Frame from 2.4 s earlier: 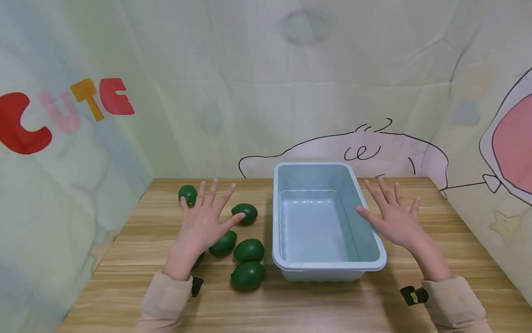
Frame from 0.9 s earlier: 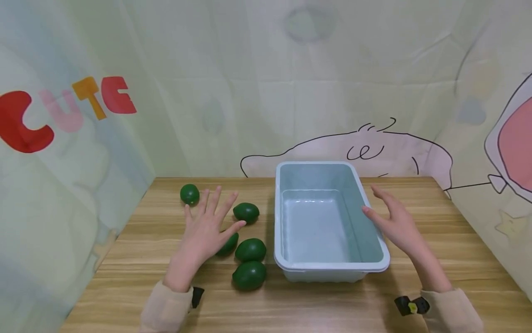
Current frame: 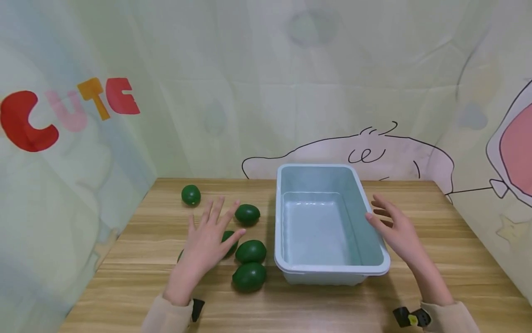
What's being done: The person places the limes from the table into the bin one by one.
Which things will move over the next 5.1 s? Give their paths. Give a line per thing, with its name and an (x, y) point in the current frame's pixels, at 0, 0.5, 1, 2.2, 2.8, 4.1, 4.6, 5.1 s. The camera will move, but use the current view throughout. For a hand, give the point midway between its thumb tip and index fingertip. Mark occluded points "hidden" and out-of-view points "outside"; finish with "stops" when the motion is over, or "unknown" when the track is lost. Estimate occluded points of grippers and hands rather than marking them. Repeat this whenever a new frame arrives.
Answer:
left hand: (234, 215) (236, 221) (236, 229) unknown
right hand: (359, 202) (359, 204) (359, 207) (359, 213) stops

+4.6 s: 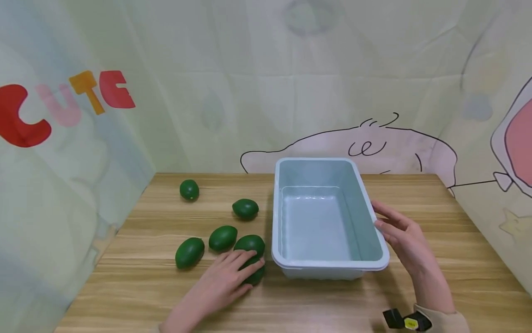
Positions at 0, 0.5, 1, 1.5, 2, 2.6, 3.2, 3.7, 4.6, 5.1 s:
green lime: (249, 272) (249, 272) (249, 272) (250, 272) (250, 273) (251, 275) (255, 276) (257, 277) (266, 281) (272, 282)
left hand: (249, 272) (249, 276) (251, 275) (250, 273) (250, 276) (251, 281) (255, 284) (258, 285) (271, 301) (277, 308)

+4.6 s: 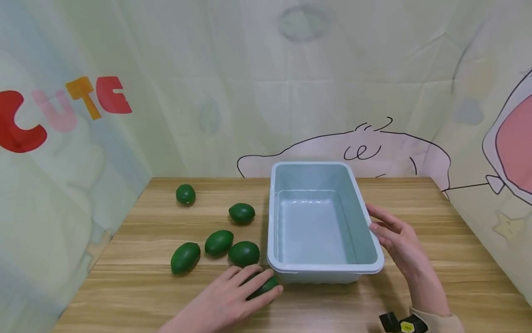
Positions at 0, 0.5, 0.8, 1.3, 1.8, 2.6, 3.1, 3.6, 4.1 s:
green lime: (261, 285) (267, 286) (272, 286) (284, 278) (299, 253) (304, 229) (308, 217) (313, 212) (316, 211)
left hand: (266, 305) (272, 313) (276, 314) (286, 293) (294, 264) (300, 232) (304, 221) (307, 217) (310, 216)

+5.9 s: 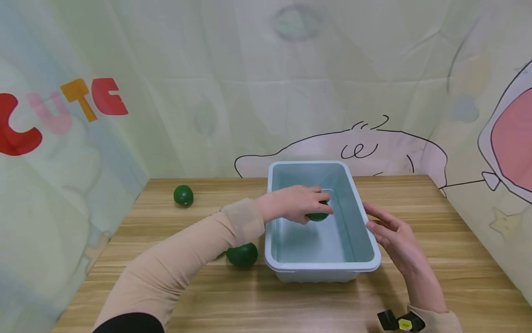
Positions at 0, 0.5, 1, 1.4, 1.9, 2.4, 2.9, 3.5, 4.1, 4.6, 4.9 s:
green lime: (316, 210) (295, 212) stops
left hand: (311, 215) (313, 207) (311, 207) (308, 201) (303, 197) (296, 205) (289, 214) (277, 215) (262, 221) (251, 226) (249, 231)

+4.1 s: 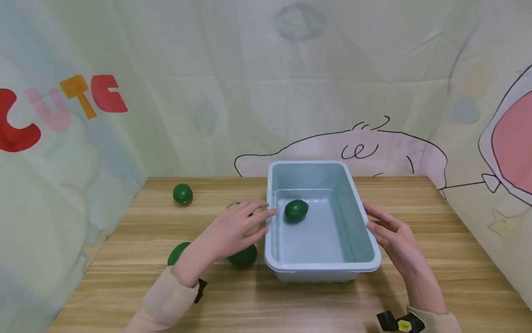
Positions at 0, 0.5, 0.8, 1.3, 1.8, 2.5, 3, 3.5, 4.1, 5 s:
left hand: (263, 220) (252, 226) (249, 231) (248, 239) (247, 245) (245, 249) (244, 252) stops

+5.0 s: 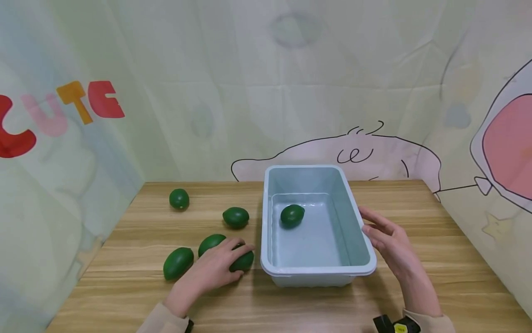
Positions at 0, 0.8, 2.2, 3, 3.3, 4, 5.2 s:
green lime: (239, 257) (238, 250) (239, 236) (237, 230) (237, 228) (241, 220) (253, 206)
left hand: (240, 258) (238, 251) (239, 237) (239, 230) (239, 229) (243, 222) (254, 209)

